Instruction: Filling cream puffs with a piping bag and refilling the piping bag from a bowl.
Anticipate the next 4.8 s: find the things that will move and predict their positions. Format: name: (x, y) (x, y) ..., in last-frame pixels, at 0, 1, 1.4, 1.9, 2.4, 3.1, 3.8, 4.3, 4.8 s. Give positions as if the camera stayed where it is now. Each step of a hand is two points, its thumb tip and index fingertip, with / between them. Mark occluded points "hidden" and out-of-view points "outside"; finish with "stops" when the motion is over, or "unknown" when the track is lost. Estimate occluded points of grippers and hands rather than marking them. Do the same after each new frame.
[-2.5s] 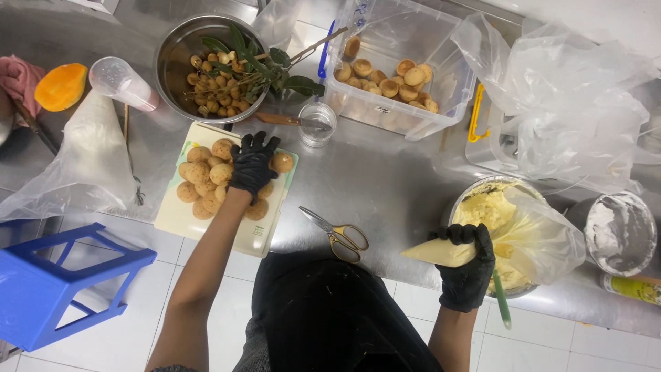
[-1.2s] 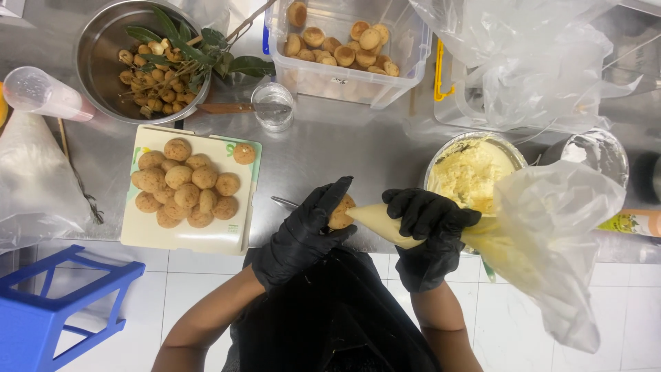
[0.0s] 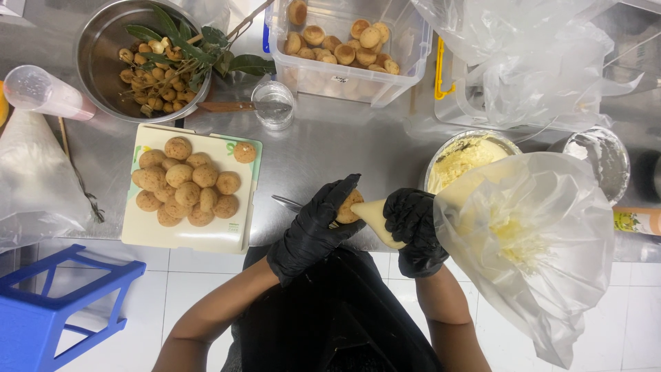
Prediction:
clear piping bag of yellow cream: (460, 222) (460, 218) (456, 217) (466, 210) (477, 192) (489, 197) (476, 200) (477, 203) (475, 207)
round golden cream puff: (349, 207) (349, 208) (346, 210) (348, 211) (338, 211) (214, 152) stops
round golden cream puff: (205, 176) (205, 176) (205, 176) (205, 176) (205, 176) (205, 176) (223, 169) (336, 215) (344, 215)
left hand: (361, 226)/(356, 176) (362, 225)/(358, 176) (361, 225)/(357, 178) (354, 236)/(356, 177) (348, 237)/(351, 186) (223, 163)/(218, 134) (237, 182)/(228, 161) (345, 239)/(352, 188) (357, 232)/(352, 188)
right hand: (431, 214)/(406, 232) (416, 207)/(411, 216) (408, 205)/(402, 215) (478, 181)/(441, 221) (497, 162)/(466, 198) (498, 194)/(484, 183) (488, 189)/(470, 206) (493, 181)/(447, 220) (484, 192)/(439, 218)

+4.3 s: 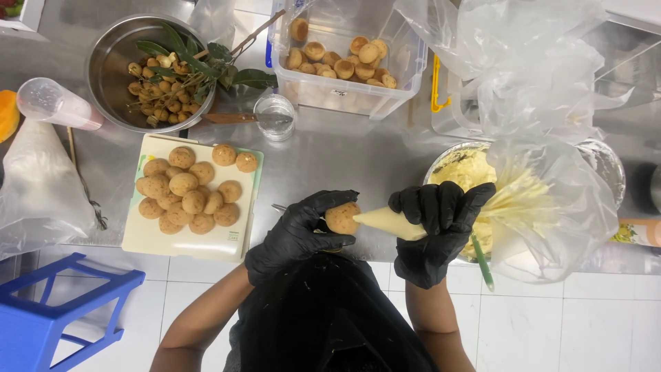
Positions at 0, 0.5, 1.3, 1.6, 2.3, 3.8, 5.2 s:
clear piping bag of yellow cream: (477, 210) (476, 213) (469, 222) (474, 207) (466, 208) (500, 235) (377, 223)
round golden cream puff: (342, 218) (349, 218) (351, 217) (352, 216) (353, 215) (302, 192) (164, 149)
left hand: (349, 244)/(355, 195) (360, 238)/(356, 195) (364, 237)/(357, 193) (364, 236)/(357, 192) (366, 235)/(358, 193) (316, 210)/(304, 175) (360, 211)/(369, 187)
right hand: (493, 189)/(448, 226) (484, 200)/(440, 225) (469, 205)/(424, 234) (471, 189)/(428, 223) (461, 189)/(422, 208) (500, 208)/(480, 196) (423, 190)/(415, 171)

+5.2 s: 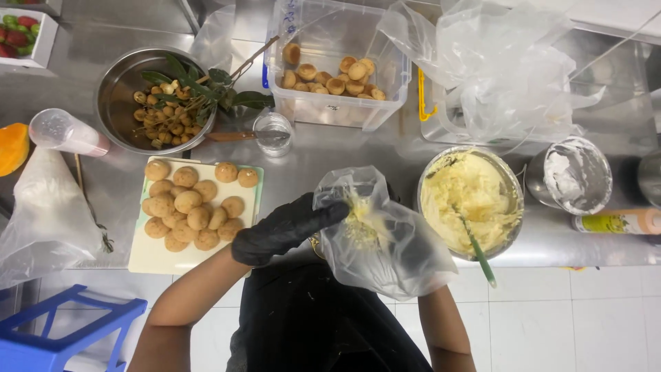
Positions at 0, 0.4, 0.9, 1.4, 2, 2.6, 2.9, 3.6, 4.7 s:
clear piping bag of yellow cream: (370, 229) (393, 208) (397, 228) (368, 244) (336, 220) (370, 213) (381, 209) (378, 208) (372, 206)
green spatula: (476, 248) (476, 248) (476, 248) (476, 248) (468, 242) (480, 214) (452, 219) (466, 229) (456, 259)
left hand: (351, 217)/(360, 196) (356, 188)/(364, 194) (357, 184)/(387, 198) (329, 196)/(352, 201) (340, 191)/(352, 187) (375, 206)/(387, 195) (384, 205)/(396, 190) (378, 199)/(386, 186) (379, 220)/(383, 195)
right hand: (410, 195)/(402, 179) (426, 237)/(417, 209) (458, 241)/(437, 217) (413, 232)/(388, 216) (462, 259)/(476, 255) (483, 234)/(485, 230) (457, 227)/(454, 235) (473, 250)/(465, 242) (492, 314)/(488, 303)

